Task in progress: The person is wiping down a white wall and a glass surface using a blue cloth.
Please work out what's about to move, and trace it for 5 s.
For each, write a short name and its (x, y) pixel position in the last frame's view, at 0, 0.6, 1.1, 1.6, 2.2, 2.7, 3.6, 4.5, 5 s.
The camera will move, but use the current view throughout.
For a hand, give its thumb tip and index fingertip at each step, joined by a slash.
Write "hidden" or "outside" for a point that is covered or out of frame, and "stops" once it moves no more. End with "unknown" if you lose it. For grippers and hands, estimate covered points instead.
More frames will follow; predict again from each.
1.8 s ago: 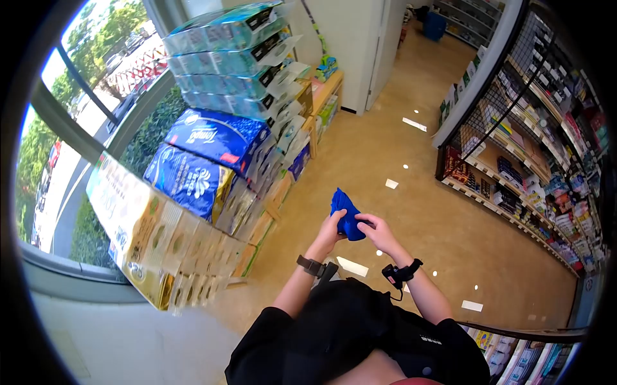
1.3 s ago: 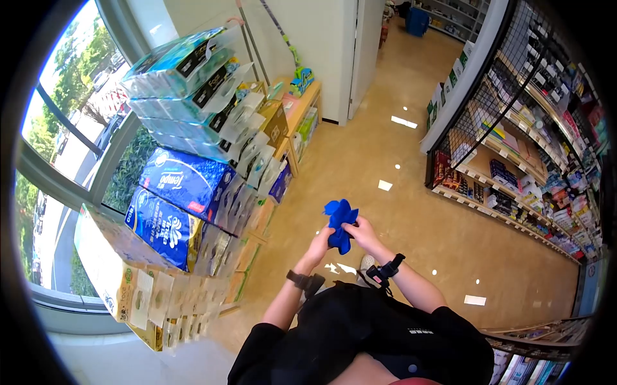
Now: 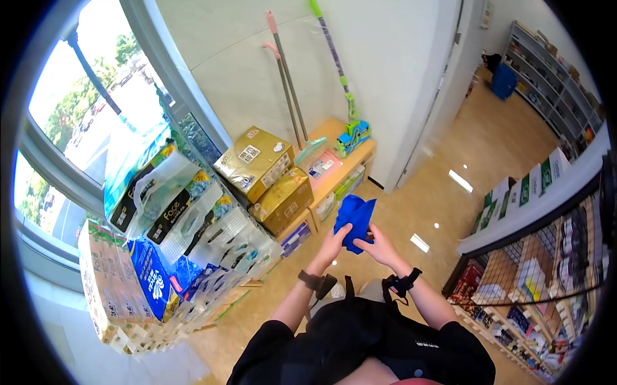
blue cloth: (354, 221) (339, 164) (307, 115) (253, 63) (225, 53) (236, 46) (206, 95) (170, 7) outside
left hand: (348, 225)/(351, 221) (331, 164)/(333, 164) (288, 160)/(290, 160) (245, 144)/(248, 144) (235, 140)/(239, 140) (229, 138)/(233, 139) (224, 149)/(229, 148) stops
right hand: (356, 241)/(361, 220) (347, 173)/(339, 164) (313, 118)/(311, 104) (255, 63)/(261, 55) (224, 53)/(227, 47) (237, 45)/(240, 40) (211, 102)/(205, 98) outside outside

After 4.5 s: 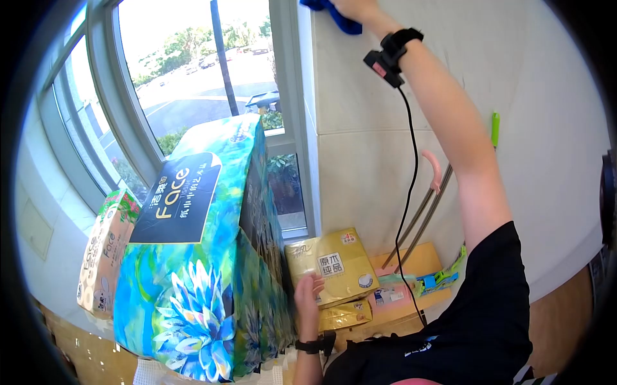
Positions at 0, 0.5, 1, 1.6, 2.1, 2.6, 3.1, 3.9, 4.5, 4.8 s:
blue cloth: (333, 12) (368, 3) (329, 122) (319, 197) (333, 219) (366, 133) (373, 185) (382, 157) (394, 159) (400, 176)
left hand: (308, 278)/(314, 274) (310, 275)/(317, 272) (326, 270)/(333, 268) (310, 294)/(317, 291) (313, 301)/(319, 299) (324, 295)/(331, 294) (318, 294)/(325, 294) (326, 295)/(332, 294) (321, 299)/(327, 298) (320, 304)/(327, 303)
right hand: outside outside (326, 133)/(330, 121) (320, 211)/(316, 202) (337, 226)/(332, 225) (368, 146)/(368, 134) (370, 184)/(382, 182) (391, 152)/(389, 150) (401, 155)/(410, 158) (409, 175)/(414, 179)

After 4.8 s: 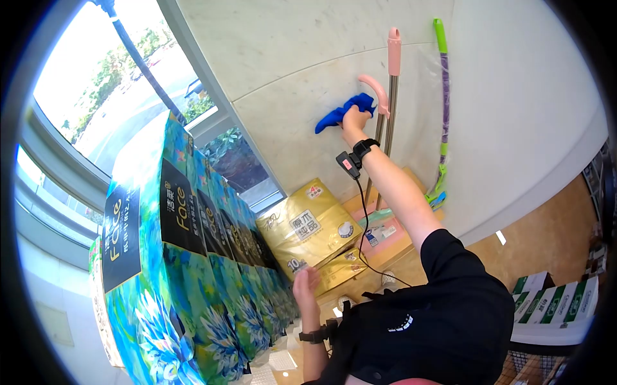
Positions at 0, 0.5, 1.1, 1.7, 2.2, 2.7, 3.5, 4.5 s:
blue cloth: (344, 111) (341, 99) (333, 157) (293, 83) (367, 130) (525, 123) (557, 169) (507, 188)
left hand: (303, 273)/(310, 269) (310, 275)/(317, 271) (307, 286)/(312, 281) (304, 283)/(311, 278) (324, 264)/(332, 262) (376, 247)/(381, 245) (430, 254)/(431, 252) (431, 272)/(430, 263)
right hand: (354, 107)/(362, 108) (355, 84)/(364, 91) (333, 151)/(332, 151) (294, 77)/(305, 72) (378, 135)/(374, 114) (526, 134)/(532, 122) (555, 183)/(555, 173) (515, 201)/(515, 189)

